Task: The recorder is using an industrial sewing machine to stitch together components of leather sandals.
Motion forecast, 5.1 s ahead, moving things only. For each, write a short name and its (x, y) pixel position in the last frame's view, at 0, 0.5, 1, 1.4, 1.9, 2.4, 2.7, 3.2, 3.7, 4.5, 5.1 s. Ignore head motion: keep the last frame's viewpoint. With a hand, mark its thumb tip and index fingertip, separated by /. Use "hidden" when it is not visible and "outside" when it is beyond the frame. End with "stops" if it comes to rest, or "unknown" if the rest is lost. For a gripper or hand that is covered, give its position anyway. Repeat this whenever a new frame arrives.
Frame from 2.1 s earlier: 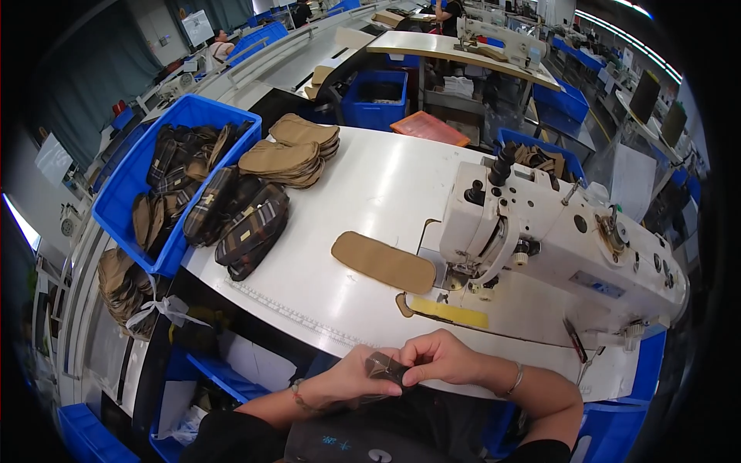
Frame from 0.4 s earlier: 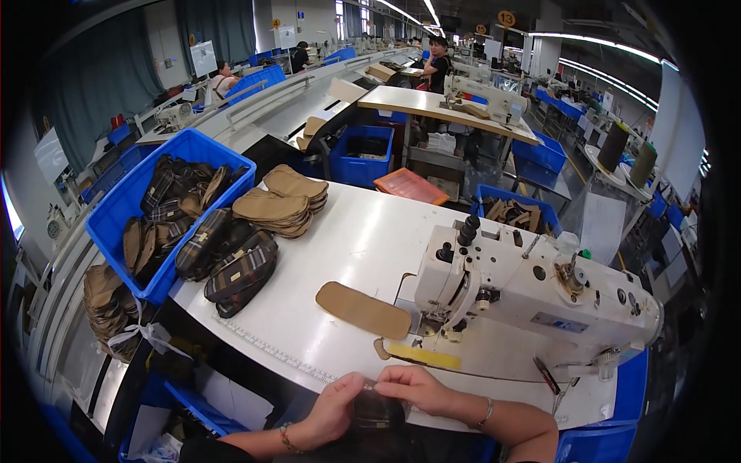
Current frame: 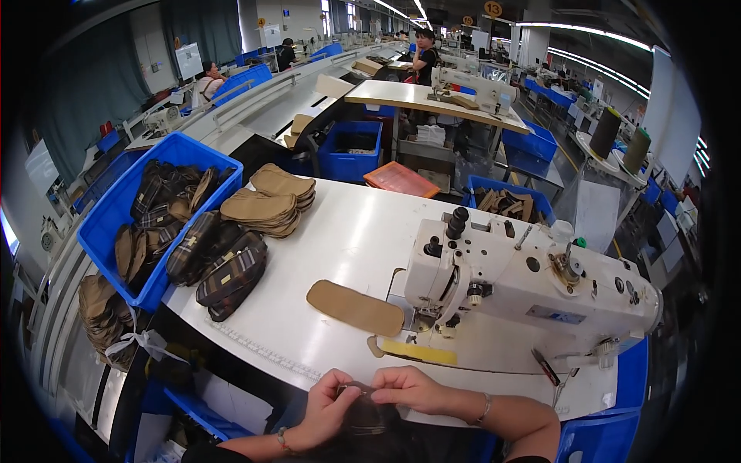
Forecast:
dark plaid fabric piece: (366, 414) (367, 425) (335, 366) (347, 318) (344, 327) (338, 332) (339, 333) (342, 335) (343, 337) (347, 342) (345, 345)
left hand: (354, 387)/(353, 385) (350, 391)/(354, 393) (369, 372)/(369, 363) (401, 318)/(400, 314) (405, 323)/(396, 323) (390, 333)/(391, 331) (391, 332)/(393, 330) (401, 326)/(401, 324) (398, 331)/(395, 327) (397, 331)/(395, 328) (390, 329)/(392, 328)
right hand: (373, 396)/(372, 400) (366, 397)/(367, 401) (376, 370)/(381, 340) (376, 377)/(380, 347) (390, 368)/(387, 359) (397, 373)/(393, 361) (404, 361)/(401, 350) (399, 351)/(398, 338) (398, 359)/(391, 341) (400, 357)/(401, 346) (403, 366)/(399, 351)

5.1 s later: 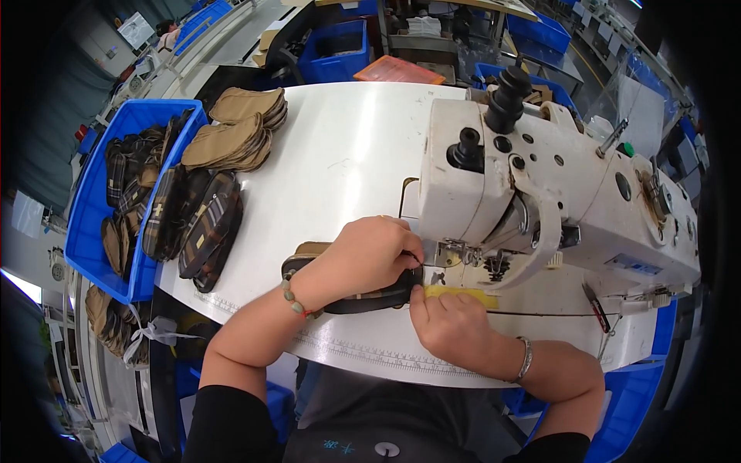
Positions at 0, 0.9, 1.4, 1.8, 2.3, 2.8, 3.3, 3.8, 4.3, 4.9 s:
dark plaid fabric piece: (353, 292) (355, 283) (355, 284) (358, 285) (375, 258) (378, 252) (375, 247) (354, 231) (372, 227) (373, 232)
tan oval lining piece: (316, 249) (325, 240) (322, 242) (326, 244) (341, 224) (340, 219) (335, 225) hidden hidden hidden
left hand: (409, 264)/(411, 261) (416, 260)/(410, 257) (416, 262)/(411, 255) (415, 256)/(413, 250) (424, 221)/(440, 201) (430, 224)/(438, 203) (418, 235)/(424, 218) (382, 249)/(399, 236) (389, 250)/(413, 231) (409, 251)/(419, 242)
right hand: (429, 309)/(423, 291) (429, 313)/(422, 295) (430, 314)/(423, 295) (434, 312)/(427, 292) (439, 269)/(442, 267) (440, 271)/(445, 267) (444, 260)/(442, 248) (419, 262)/(426, 256) (435, 257)/(435, 250) (435, 253)/(446, 249)

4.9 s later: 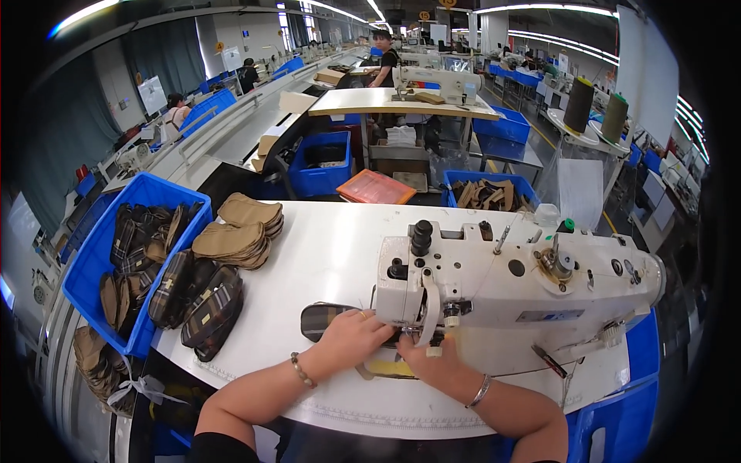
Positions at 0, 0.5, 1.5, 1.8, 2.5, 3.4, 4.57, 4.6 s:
right hand: (401, 340)/(410, 337) (413, 342)/(410, 339) (414, 342)/(414, 346) (415, 344)/(417, 342) (415, 346)/(415, 347) (415, 347)/(415, 347) (407, 374)/(398, 354) (407, 374)/(398, 353)

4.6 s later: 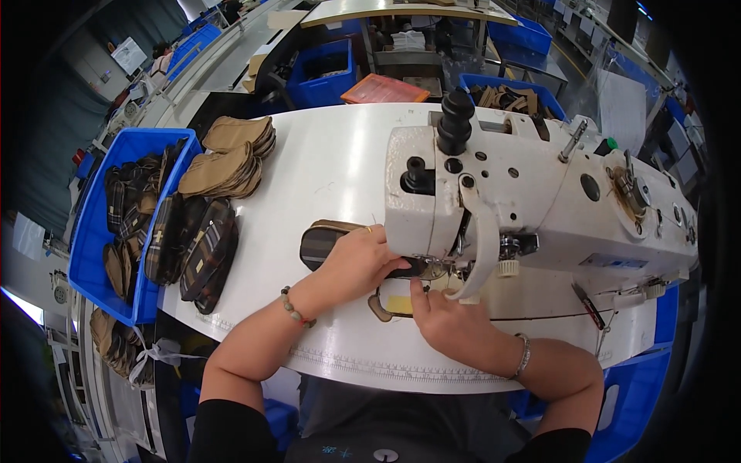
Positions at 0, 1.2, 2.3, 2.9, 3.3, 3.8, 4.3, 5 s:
dark plaid fabric piece: (361, 252) (358, 258) (359, 259) (361, 263) (359, 264) (366, 300) (368, 302) (373, 314)
tan oval lining piece: (339, 226) (329, 232) (325, 236) (320, 244) (319, 250) hidden hidden hidden
left hand: (404, 266)/(409, 252) (410, 273)/(417, 250) (411, 275)/(417, 251) (415, 264)/(418, 238) (414, 265)/(416, 237) (407, 263)/(408, 244) (411, 261)/(419, 238) (415, 259)/(415, 235)
right hand: (430, 309)/(420, 283) (427, 295)/(427, 275) (437, 304)/(426, 277) (429, 305)/(423, 275) (430, 303)/(422, 276) (431, 302)/(423, 277) (434, 305)/(424, 280) (404, 331)/(404, 323)

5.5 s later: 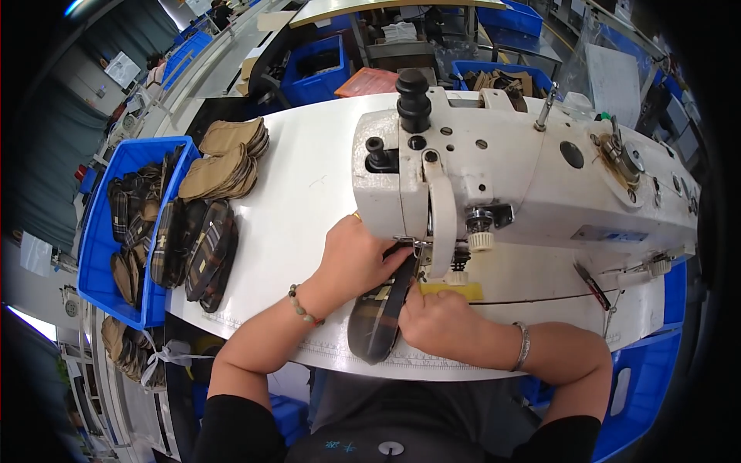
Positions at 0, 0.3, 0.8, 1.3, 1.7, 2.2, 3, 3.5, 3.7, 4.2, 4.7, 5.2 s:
dark plaid fabric piece: (381, 309) (384, 311) (388, 305) (390, 295) (395, 288) (392, 269) (396, 262) (399, 254) (399, 256) (408, 254) (382, 210) (388, 219)
tan oval lining piece: hidden hidden hidden hidden hidden (363, 251) hidden hidden hidden hidden (371, 194) (373, 205)
left hand: (400, 257)/(406, 237) (393, 282)/(407, 262) (393, 291)/(411, 270) (393, 303)/(410, 285) (393, 288)/(411, 265) (387, 312)/(405, 283) (396, 296)/(408, 278) (398, 287)/(411, 266) (395, 290)/(406, 273) (394, 284)/(410, 261) (397, 261)/(399, 252) (383, 259)/(373, 243)
right hand: (413, 319)/(415, 299) (417, 327)/(419, 304) (422, 323)/(429, 303) (418, 335)/(426, 318) (420, 319)/(427, 303) (416, 333)/(422, 324) (415, 328)/(422, 326) (419, 310)/(420, 293) (416, 316)/(415, 298) (420, 303)/(414, 281) (431, 267)/(426, 255) (426, 262)/(425, 248)

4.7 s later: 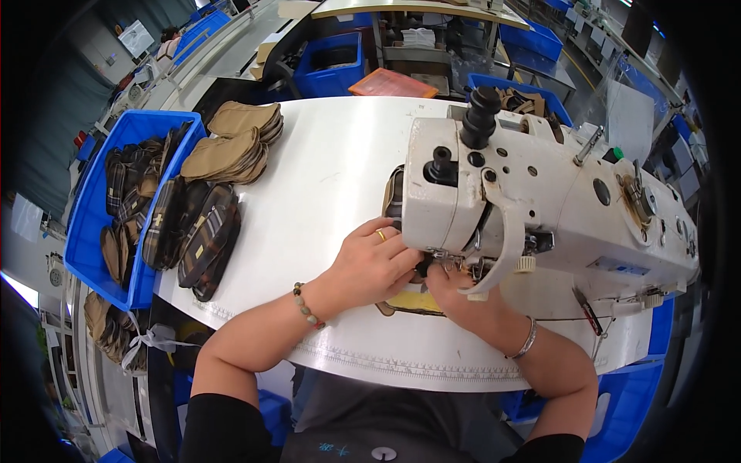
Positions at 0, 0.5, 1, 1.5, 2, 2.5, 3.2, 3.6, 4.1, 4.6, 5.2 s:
dark plaid fabric piece: (398, 214) (403, 224) (398, 220) (395, 229) (394, 223) (398, 216) (394, 215) (389, 217) (389, 221) (387, 224) (389, 234)
tan oval lining piece: (389, 197) (390, 209) (378, 204) (379, 210) (378, 208) (386, 195) (375, 208) (369, 216) (368, 217) (365, 218) (377, 207)
left hand: (407, 267)/(412, 259) (394, 264)/(388, 247) (421, 279)/(404, 268) (411, 277)/(413, 251) (421, 274)/(421, 260) (406, 270)/(416, 254) (406, 270)/(413, 263) (410, 269)/(412, 261) (411, 277)/(419, 268) stops
right hand: (439, 277)/(435, 265) (435, 272)/(436, 258) (429, 280)/(438, 275) (443, 268)/(432, 256) (439, 272)/(428, 255) (434, 276)/(437, 256) (432, 276)/(441, 275) (434, 272)/(443, 277) (434, 270)/(434, 262) (434, 274)/(435, 269) (434, 307)/(428, 287)

